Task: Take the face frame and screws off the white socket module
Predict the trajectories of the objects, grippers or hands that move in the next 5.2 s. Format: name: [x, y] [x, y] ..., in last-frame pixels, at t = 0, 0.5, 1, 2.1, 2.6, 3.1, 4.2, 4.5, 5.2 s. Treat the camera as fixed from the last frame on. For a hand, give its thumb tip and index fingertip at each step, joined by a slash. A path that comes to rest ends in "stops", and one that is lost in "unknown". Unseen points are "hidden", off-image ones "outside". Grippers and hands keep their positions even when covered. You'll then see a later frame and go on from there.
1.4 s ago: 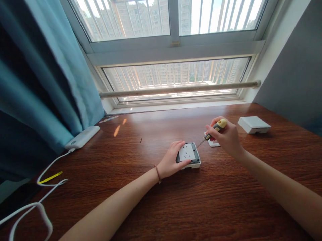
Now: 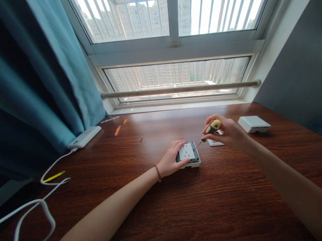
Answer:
right hand: [205, 138]/[207, 126] [210, 136]/[207, 124] [208, 127]/[206, 117] [209, 125]/[207, 115] [212, 125]/[207, 113] [212, 123]/[209, 114] [213, 125]/[208, 115] stops

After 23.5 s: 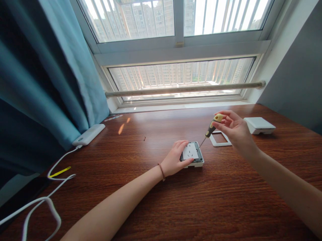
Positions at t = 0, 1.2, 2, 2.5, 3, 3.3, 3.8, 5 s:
yellow and gray screwdriver: [209, 133] [208, 132] [209, 132] [211, 133] [223, 133] [222, 157] [223, 157] [218, 155]
right hand: [213, 124]/[216, 114] [213, 123]/[215, 113] [217, 121]/[216, 115] [218, 121]/[216, 114] [220, 119]/[222, 118] [207, 149]/[202, 148] [208, 151]/[201, 150] [202, 144]/[203, 144]

